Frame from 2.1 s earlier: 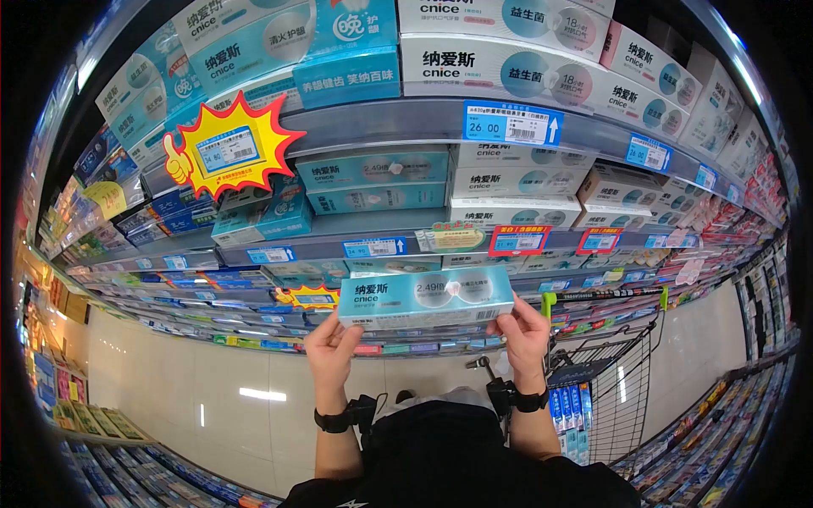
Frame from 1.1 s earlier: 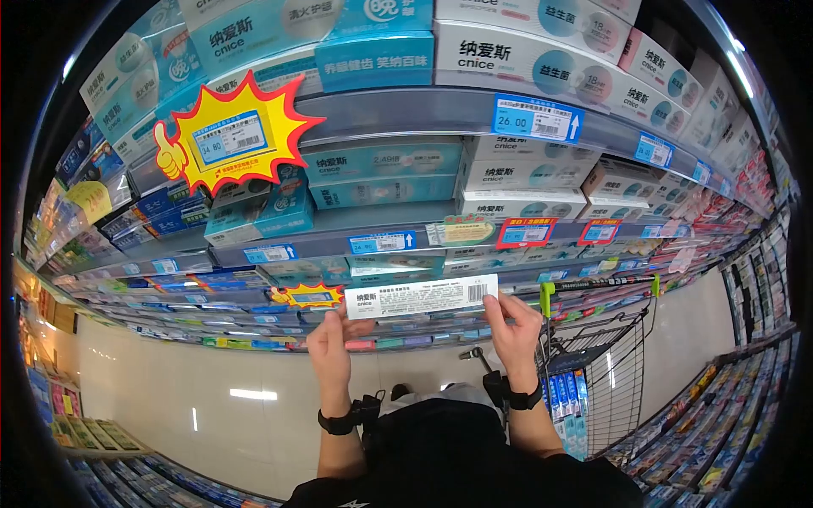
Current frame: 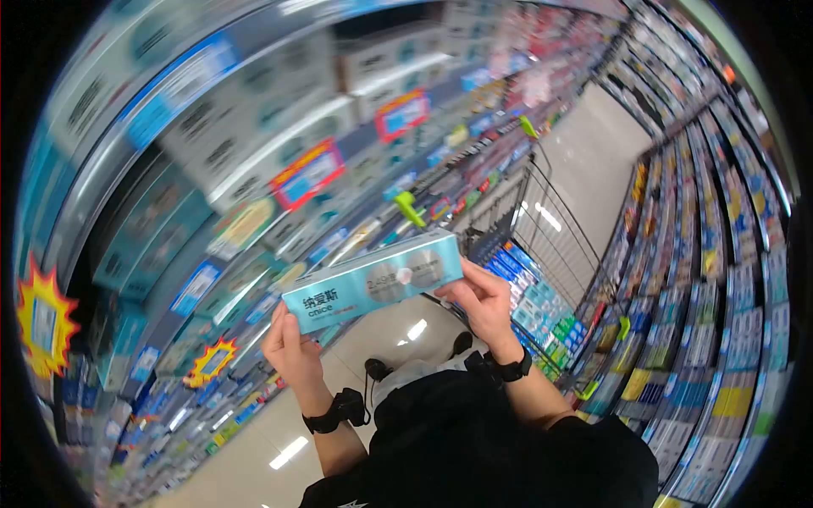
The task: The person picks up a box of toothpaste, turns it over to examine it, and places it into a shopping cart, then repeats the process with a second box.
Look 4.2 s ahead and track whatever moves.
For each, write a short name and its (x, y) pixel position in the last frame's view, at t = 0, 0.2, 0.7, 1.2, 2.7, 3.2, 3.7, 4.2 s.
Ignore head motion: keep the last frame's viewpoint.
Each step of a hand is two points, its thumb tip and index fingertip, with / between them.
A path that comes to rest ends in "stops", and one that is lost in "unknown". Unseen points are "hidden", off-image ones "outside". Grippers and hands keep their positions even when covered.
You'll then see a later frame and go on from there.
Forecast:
teal toothpaste box: (372, 281) (456, 253) (570, 271) (550, 348) (541, 357) (544, 353) (544, 353) hidden
left hand: (291, 316)/(292, 299) (398, 269)/(397, 252) (575, 244)/(566, 242) (564, 320)/(555, 316) (555, 333)/(565, 332) (566, 297)/(571, 296) (516, 290)/(522, 276) (385, 394)/(378, 374)
right hand: (449, 290)/(451, 254) (539, 265)/(543, 237) (611, 285)/(610, 283) (570, 356)/(575, 358) (552, 357)/(547, 361) (555, 355)/(551, 357) (535, 310)/(529, 305) (403, 380)/(394, 371)

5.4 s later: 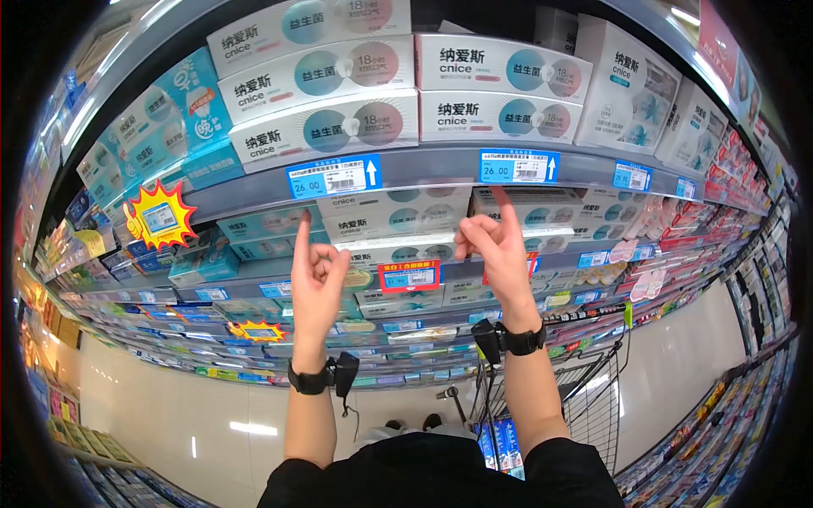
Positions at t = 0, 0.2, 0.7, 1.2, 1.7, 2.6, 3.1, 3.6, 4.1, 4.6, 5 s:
white toothpaste box: (394, 199) (394, 199) (389, 212) (407, 291) (415, 301) (407, 308) (416, 319) (414, 342) (379, 366) (403, 360) (413, 341)
left hand: (344, 253)/(308, 215) (349, 238)/(314, 203) (333, 251)/(310, 222) (336, 322)/(323, 305) (338, 324)/(337, 301) (336, 325)/(328, 306) (364, 342)/(334, 300) (380, 359)/(375, 319) (399, 365)/(388, 318) stops
right hand: (466, 223)/(490, 184) (455, 222)/(484, 184) (458, 242)/(477, 198) (479, 312)/(487, 279) (487, 322)/(491, 292) (472, 319)/(460, 298) (485, 323)/(470, 309) (456, 363)/(456, 331) (430, 336)/(409, 328) (427, 330)/(399, 329) (424, 328)/(395, 325)

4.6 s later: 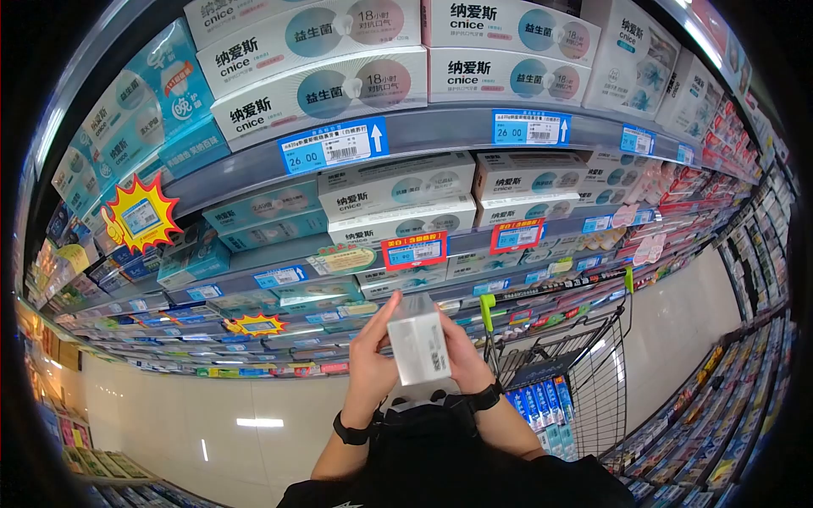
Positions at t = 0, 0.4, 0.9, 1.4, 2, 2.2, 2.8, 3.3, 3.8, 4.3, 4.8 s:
white toothpaste box: (417, 340) (426, 320) (413, 300) (412, 298) (412, 297) (412, 304) (413, 334) (411, 335) (389, 313) (402, 294) (405, 297)
left hand: (418, 342)/(398, 292) (414, 343)/(394, 297) (377, 332)/(338, 290) (358, 322)/(325, 286) (364, 327)/(331, 293) (370, 328)/(349, 297) (390, 342)/(380, 305) (400, 344)/(382, 300) (384, 343)/(343, 295) (349, 329)/(324, 292) (341, 325)/(324, 290)
right hand: (439, 306)/(409, 308) (435, 305)/(404, 304) (480, 293)/(459, 288) (495, 292)/(476, 270) (497, 291)/(473, 280) (493, 302)/(473, 284) (463, 355)/(448, 314) (418, 319)/(392, 318) (430, 306)/(414, 302) (489, 290)/(468, 280) (484, 296)/(481, 282)

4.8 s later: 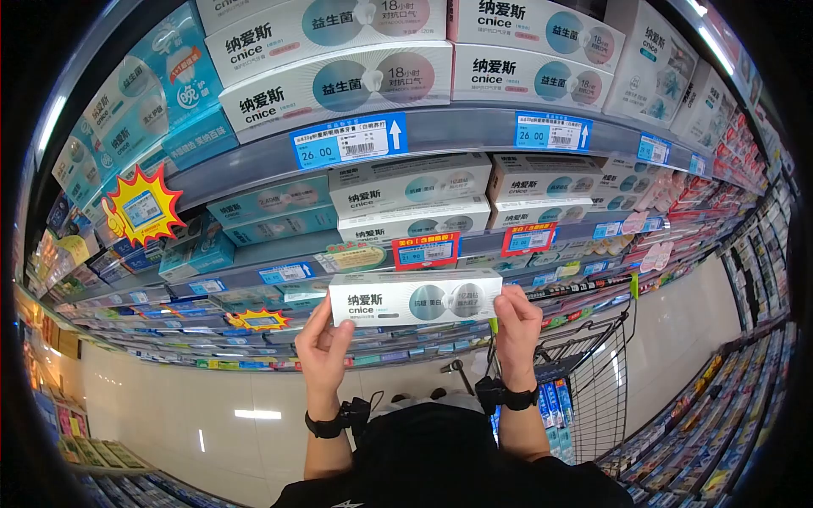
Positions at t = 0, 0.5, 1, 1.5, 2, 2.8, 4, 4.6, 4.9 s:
white toothpaste box: (415, 298) (409, 292) (406, 311) (411, 312) (408, 295) (439, 303) (609, 468) (571, 499) (553, 502)
left hand: (349, 326)/(332, 290) (337, 320)/(321, 291) (324, 333)/(312, 302) (318, 342)/(318, 302) (332, 321)/(324, 298) (366, 315)/(367, 297) (600, 447)/(596, 438) (584, 488)/(583, 486) (566, 494)/(565, 492)
right hand: (495, 300)/(492, 285) (483, 307)/(488, 280) (493, 320)/(492, 293) (490, 318)/(486, 291) (487, 305)/(486, 286) (508, 323)/(503, 318) (598, 487)/(604, 479) (546, 503)/(540, 507) (533, 506)/(527, 506)

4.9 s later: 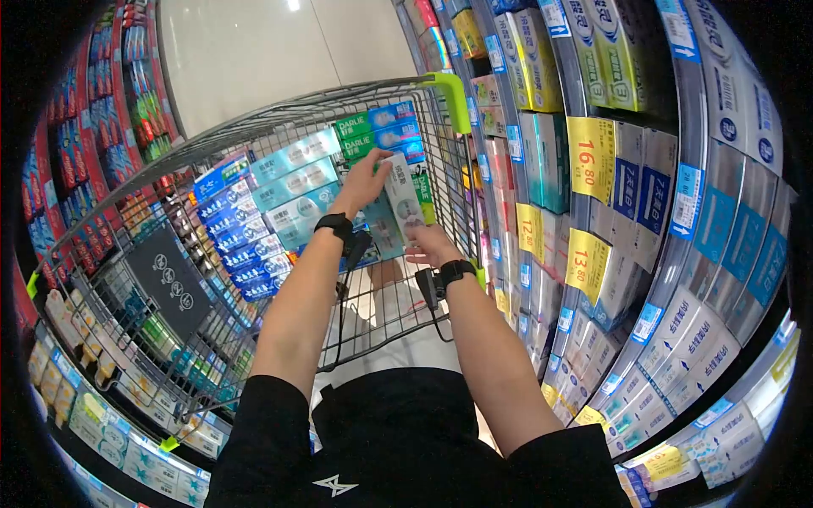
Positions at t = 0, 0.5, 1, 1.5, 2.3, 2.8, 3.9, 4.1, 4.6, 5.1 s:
white toothpaste box: (404, 198) (401, 207) (385, 217) hidden hidden hidden hidden hidden hidden hidden
wire shopping cart with green corners: (286, 241) (286, 241) (286, 241) (286, 241) (212, 241) (168, 195) (116, 165) stops
left hand: (390, 165)/(388, 157) (377, 189)/(382, 167) (266, 280)/(267, 252) (228, 452)/(219, 437) (249, 483)/(240, 473) (220, 465)/(211, 451) (194, 486)/(185, 475) outside outside outside
right hand: (407, 233)/(409, 230) (410, 228)/(412, 222) (374, 259)/(366, 248) (239, 431)/(234, 418) (253, 379)/(271, 361) (207, 329)/(219, 300) (160, 391)/(139, 374) (167, 482)/(155, 473) outside outside

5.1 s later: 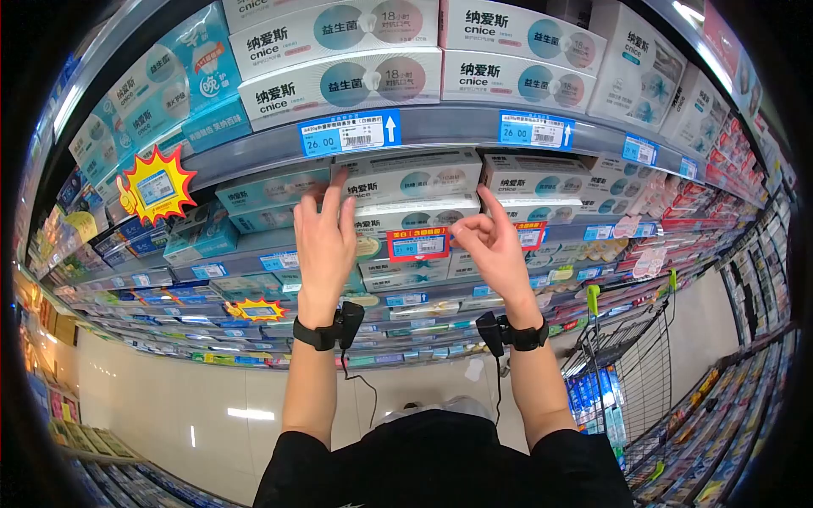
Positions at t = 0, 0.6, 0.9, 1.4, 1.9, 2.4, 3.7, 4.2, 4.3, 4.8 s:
white toothpaste box: (413, 180) (408, 181) (406, 191) (418, 227) (424, 299) (426, 309) (425, 331) (429, 356) (428, 356) (401, 322)
left hand: (349, 203)/(343, 172) (340, 204)/(340, 179) (350, 219)/(331, 185) (356, 259)/(330, 230) (364, 317)/(356, 286) (379, 320)/(360, 290) (420, 353)/(403, 312) (428, 363)/(417, 324) (426, 365)/(416, 324) (400, 350)/(348, 292)
right hand: (457, 229)/(479, 192) (454, 227)/(481, 188) (460, 247)/(484, 195) (507, 253)/(502, 222) (511, 298)/(508, 261) (481, 312)/(499, 275) (492, 341)/(438, 320) (439, 332)/(419, 322) (438, 331)/(419, 321) (451, 321)/(440, 310)

